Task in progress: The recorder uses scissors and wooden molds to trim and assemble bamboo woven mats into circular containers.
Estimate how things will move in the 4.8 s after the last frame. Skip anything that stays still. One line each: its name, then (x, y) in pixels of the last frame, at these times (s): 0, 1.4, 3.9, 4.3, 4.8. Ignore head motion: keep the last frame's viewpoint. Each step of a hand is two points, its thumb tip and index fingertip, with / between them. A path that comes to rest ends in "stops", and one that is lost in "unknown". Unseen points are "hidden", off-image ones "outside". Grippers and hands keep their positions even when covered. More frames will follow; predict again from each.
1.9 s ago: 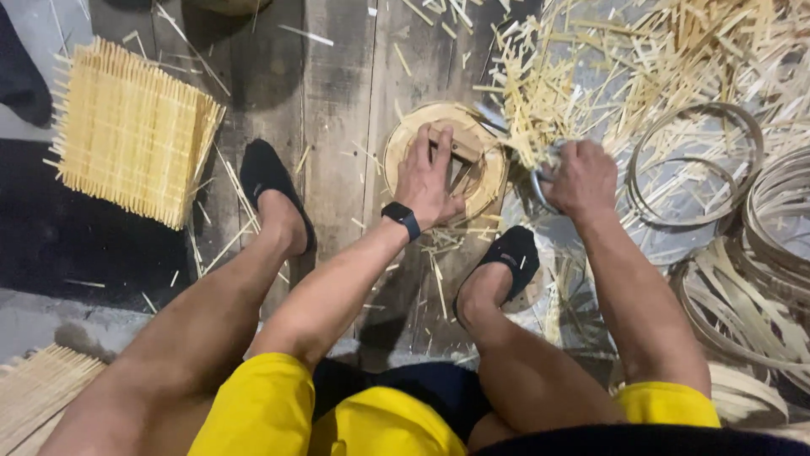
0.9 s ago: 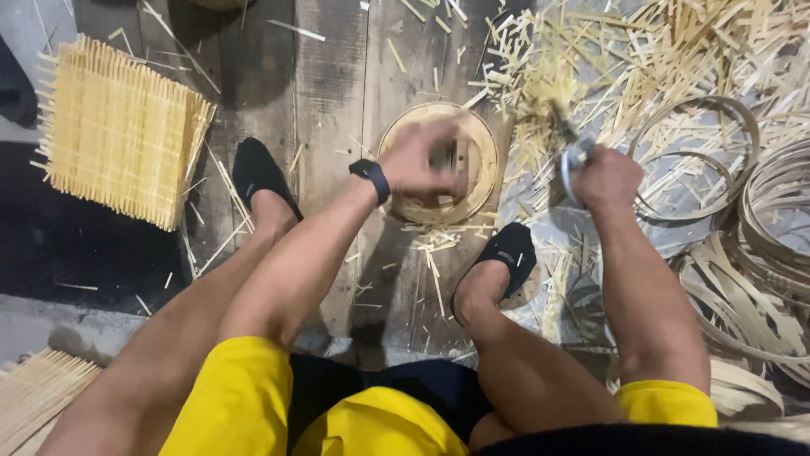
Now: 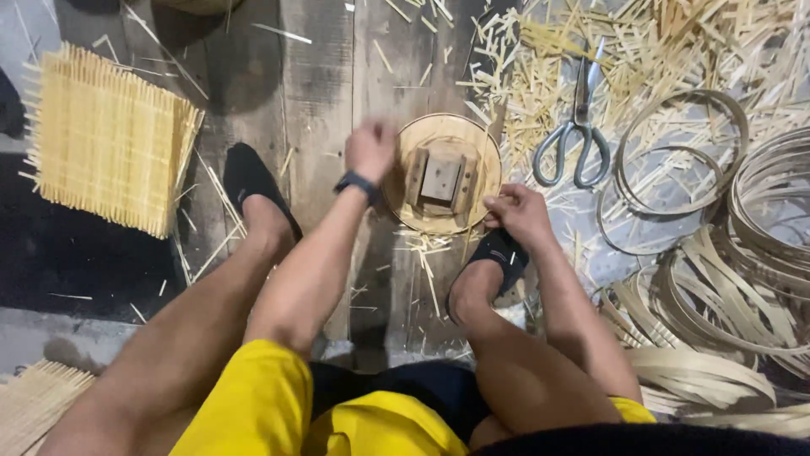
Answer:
round wooden mold with handle: (443, 176) (447, 177) (460, 167) (463, 160) (445, 170)
round woven bamboo tray: (442, 175) (446, 140) hidden hidden hidden
left hand: (398, 124)/(394, 133) (418, 161)/(418, 142) unknown
right hand: (488, 196)/(492, 200) (434, 198)/(491, 155) (505, 173)/(497, 150) (534, 160)/(511, 140) (484, 189)/(506, 164)

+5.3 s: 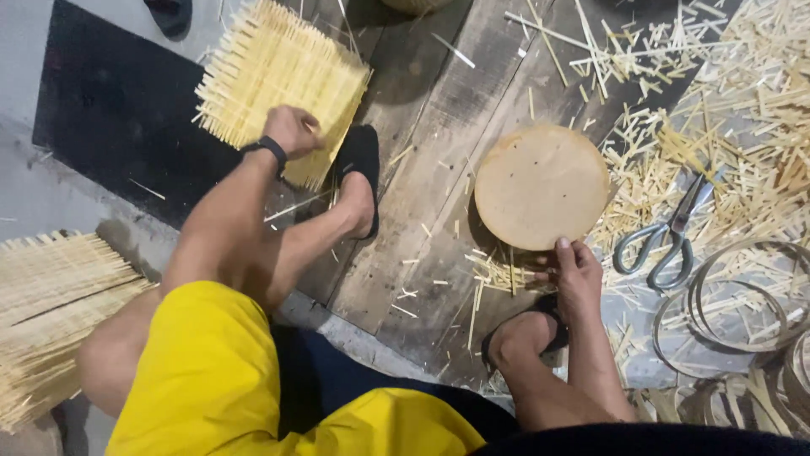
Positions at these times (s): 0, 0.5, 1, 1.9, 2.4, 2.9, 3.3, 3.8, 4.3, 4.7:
round wooden mold with handle: (542, 187) (547, 241) hidden hidden hidden hidden hidden hidden hidden hidden
woven bamboo mat: (283, 91) (547, 165) (557, 191) (579, 200) stops
thin bamboo hoop: (753, 298) (753, 298) (753, 298) outside (754, 227) (646, 229) (613, 207) (604, 206) (564, 197) (560, 195)
left hand: (324, 150)/(315, 135) (486, 220)/(492, 210) (486, 175)/(470, 156) (491, 136)/(482, 109) (621, 198)/(649, 199) (547, 166)/(572, 180) (515, 130)/(540, 148) (522, 126)/(519, 145) (506, 161)/(506, 155) (502, 163)/(499, 157)
right hand: (561, 243)/(555, 246) (643, 243)/(618, 230) (591, 229)/(601, 223) (809, 325)/outside (783, 333)/(791, 318) (792, 256)/(749, 232) (616, 306)/(619, 295) (750, 214)/(719, 197) (630, 217)/(640, 213) (623, 222)/(630, 219)

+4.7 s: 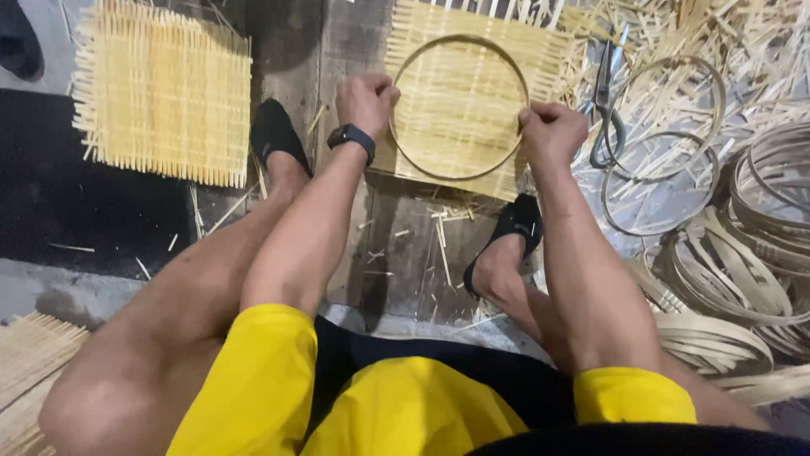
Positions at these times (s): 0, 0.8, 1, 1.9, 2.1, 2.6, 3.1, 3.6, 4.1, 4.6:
metal scissors: (604, 108) (604, 108) (604, 108) (604, 108) (604, 108) (604, 108) (604, 108) (592, 136) (553, 151) (542, 151)
round wooden mold with handle: hidden hidden hidden hidden hidden hidden (455, 102) (457, 116) (462, 116) (460, 125)
woven bamboo mat: (468, 99) (468, 99) (468, 99) (459, 107) (454, 115) (466, 112) (474, 63) (476, 74) (471, 76) (469, 82)
left hand: (395, 94)/(390, 89) (398, 97)/(391, 91) (398, 96)/(392, 91) (460, 41)/(463, 46) (462, 44)/(460, 50) (476, 66)/(460, 45) (430, 168)/(440, 156) (476, 135)/(418, 75) (466, 156)/(454, 70) (471, 164)/(467, 81)
right hand: (525, 114)/(531, 110) (525, 115)/(528, 113) (526, 115)/(533, 111) (482, 58)/(486, 34) (492, 52)/(490, 66) (602, 59)/(606, 82) (565, 166)/(572, 161) (570, 174)/(593, 162) (522, 160)/(528, 165) (526, 170)/(557, 162)

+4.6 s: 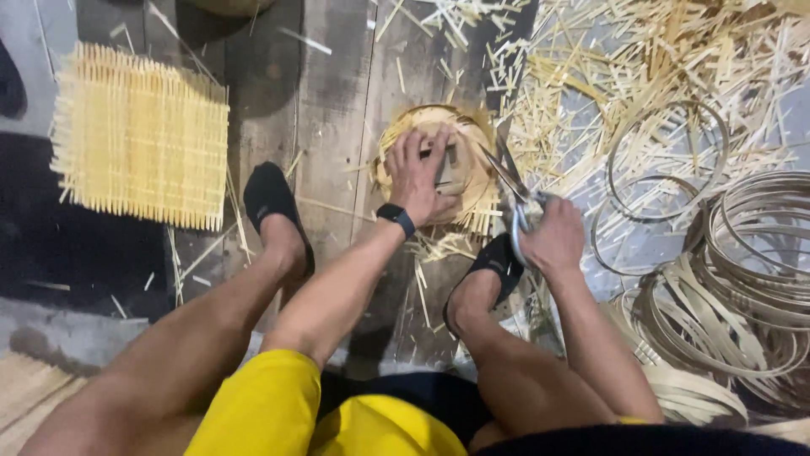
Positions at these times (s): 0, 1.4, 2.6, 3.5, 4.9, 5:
metal scissors: (519, 196) (516, 159) (518, 158) (524, 167) (512, 163) (514, 157)
round wooden mold with handle: (443, 165) (456, 170) (453, 170) (441, 167) (449, 180) (448, 174)
woven bamboo mat: (445, 129) (435, 138) (452, 132) (439, 146) (447, 166) (447, 165)
thin bamboo hoop: (437, 165) (447, 171) (446, 169) (438, 167) (446, 180) (446, 174)
left hand: (456, 201)/(448, 124) (446, 206)/(440, 137) (448, 210)/(446, 131) (442, 210)/(467, 143) (447, 223)/(482, 181) (446, 223)/(480, 185)
right hand: (511, 207)/(543, 200) (527, 184)/(552, 177) (534, 185)/(556, 175) (530, 185)/(557, 178) stops

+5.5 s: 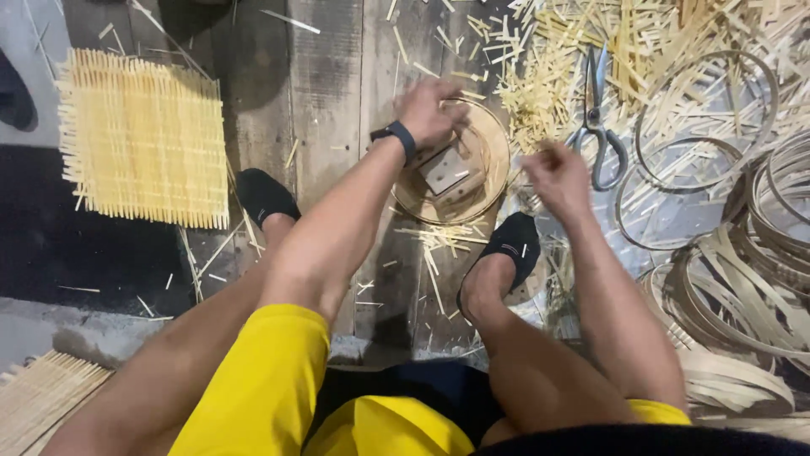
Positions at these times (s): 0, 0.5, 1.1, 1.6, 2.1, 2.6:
round wooden mold with handle: (452, 165) (456, 174) (447, 160) (451, 147) (471, 136) (537, 147)
woven bamboo mat: (452, 162) (455, 171) (447, 160) (451, 147) (454, 116) (429, 129)
thin bamboo hoop: (452, 162) (455, 171) (447, 160) (451, 147) (457, 123) (429, 129)
left hand: (464, 109)/(463, 85) (483, 111)/(477, 101) (398, 146)/(389, 147) (415, 188)/(423, 186) (425, 153)/(421, 126) (366, 114)/(380, 122)
right hand: (527, 160)/(545, 151) (508, 165)/(513, 168) (499, 182)/(504, 183) (483, 188)/(482, 196) (446, 180)/(497, 133) (546, 178)/(554, 144)

